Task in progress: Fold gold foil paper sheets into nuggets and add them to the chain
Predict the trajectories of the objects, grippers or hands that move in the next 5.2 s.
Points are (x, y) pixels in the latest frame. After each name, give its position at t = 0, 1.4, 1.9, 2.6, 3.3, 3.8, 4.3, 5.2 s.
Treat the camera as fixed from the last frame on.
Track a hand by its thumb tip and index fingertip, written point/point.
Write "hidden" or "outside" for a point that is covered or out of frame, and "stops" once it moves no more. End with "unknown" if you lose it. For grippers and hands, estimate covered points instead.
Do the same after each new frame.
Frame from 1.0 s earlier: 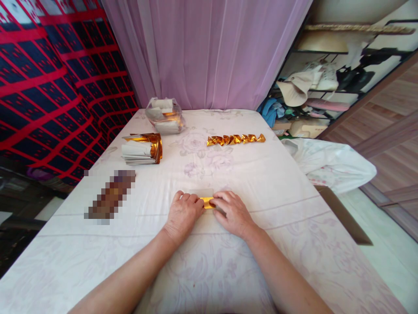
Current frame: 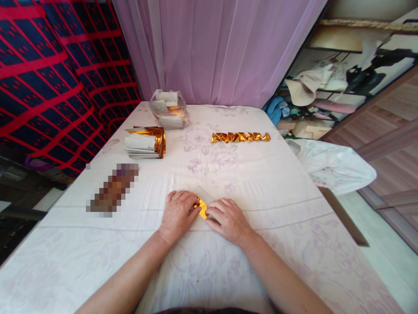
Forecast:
right hand: (206, 217)/(206, 215) (205, 216)/(202, 215) (205, 218)/(202, 214) (207, 214)/(205, 211) (211, 208)/(212, 210) stops

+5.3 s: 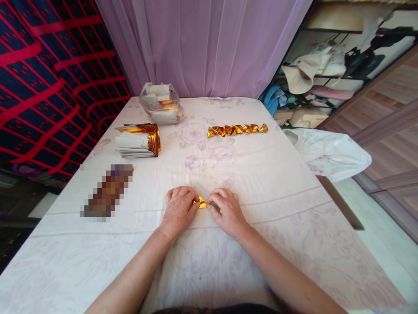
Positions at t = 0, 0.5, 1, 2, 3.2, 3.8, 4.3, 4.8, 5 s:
left hand: (197, 202)/(198, 203) (193, 206)/(197, 203) (190, 202)/(195, 204) (200, 212)/(205, 206) (197, 212)/(208, 208) (197, 212)/(208, 207) (197, 211)/(208, 207) (191, 212)/(199, 207) (194, 212)/(200, 206)
right hand: (210, 204)/(206, 205) (206, 211)/(199, 208) (207, 210)/(199, 203) (210, 212)/(207, 209) (213, 223)/(207, 220) (214, 226)/(207, 219) (219, 213)/(215, 205) (217, 214)/(211, 208) (216, 213)/(209, 206)

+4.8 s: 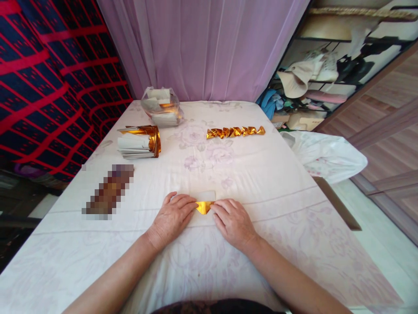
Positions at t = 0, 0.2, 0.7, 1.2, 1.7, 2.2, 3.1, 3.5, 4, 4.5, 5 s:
left hand: (190, 211)/(198, 206) (193, 211)/(199, 205) (200, 207)/(200, 203) (200, 209)/(199, 207) (198, 207)/(197, 208) (197, 204)/(196, 204) (197, 201)/(194, 203) (197, 203)/(197, 203) (195, 205)/(200, 201) (193, 205)/(198, 203) (196, 204)/(197, 204)
right hand: (215, 213)/(209, 207) (215, 212)/(208, 205) (210, 209)/(206, 203) (208, 209)/(206, 206) (210, 203)/(209, 205) (209, 198)/(209, 203) (209, 196)/(211, 201) (209, 197)/(210, 200) (213, 199)/(212, 202) (215, 200)/(208, 200) (208, 202)/(204, 198)

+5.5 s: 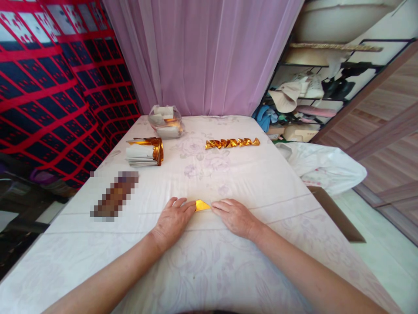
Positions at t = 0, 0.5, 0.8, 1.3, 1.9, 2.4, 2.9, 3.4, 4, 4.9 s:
gold foil paper sheet: (202, 206) (201, 204) (200, 203) (202, 205) (205, 213) stops
left hand: (189, 213)/(196, 209) (192, 220)/(197, 207) (193, 216)/(197, 208) (195, 207)/(198, 204) (198, 216)/(203, 214) (204, 214)/(203, 214) (207, 222)/(206, 217) stops
right hand: (219, 213)/(209, 211) (209, 206)/(207, 200) (205, 206)/(206, 199) (208, 209)/(207, 208) (220, 216)/(211, 218) (213, 225)/(210, 228) (212, 220)/(213, 225) (211, 218)/(213, 223) stops

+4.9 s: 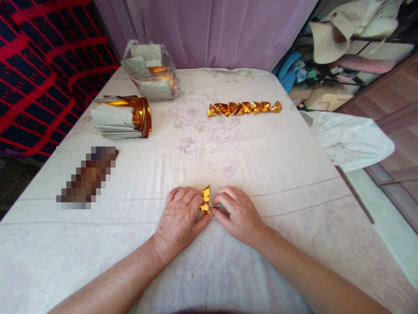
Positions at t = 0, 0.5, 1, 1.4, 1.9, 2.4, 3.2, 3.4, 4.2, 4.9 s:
gold foil paper sheet: (207, 201) (208, 200) (210, 200) (212, 200) (202, 193) stops
left hand: (207, 211)/(206, 205) (207, 211)/(206, 205) (206, 211)/(206, 204) (200, 206)/(206, 201) (190, 196)/(197, 195) (201, 211)/(201, 203) (202, 207)/(201, 197) (201, 202)/(201, 196) (199, 207)/(200, 205) (204, 205)/(203, 205)
right hand: (215, 207)/(214, 207) (216, 205)/(216, 207) (228, 197)/(219, 197) (230, 195)/(217, 190) (223, 198)/(214, 199) (223, 199)/(214, 197) (218, 201)/(210, 198) (216, 202)/(210, 198) (211, 208)/(207, 209) (211, 203)/(207, 203)

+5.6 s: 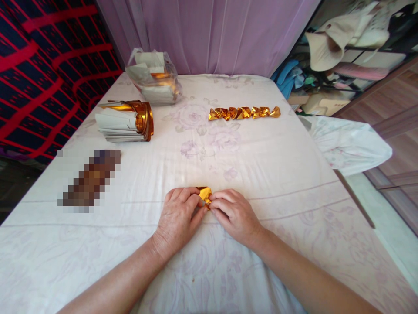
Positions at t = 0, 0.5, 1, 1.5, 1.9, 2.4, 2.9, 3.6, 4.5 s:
left hand: (203, 207)/(202, 206) (201, 207)/(201, 205) (196, 205)/(198, 193) (192, 211)/(202, 192) (190, 206)/(202, 197) (193, 203)/(198, 195) (194, 202)/(196, 200) (194, 198)/(194, 198) (198, 200)/(201, 195)
right hand: (212, 206)/(209, 209) (210, 206)/(209, 207) (212, 207)/(207, 207) (210, 210)/(206, 209) (210, 209)/(206, 206) (213, 206)/(208, 203) (215, 205)/(208, 204) (218, 198)/(216, 200) (217, 197)/(211, 195)

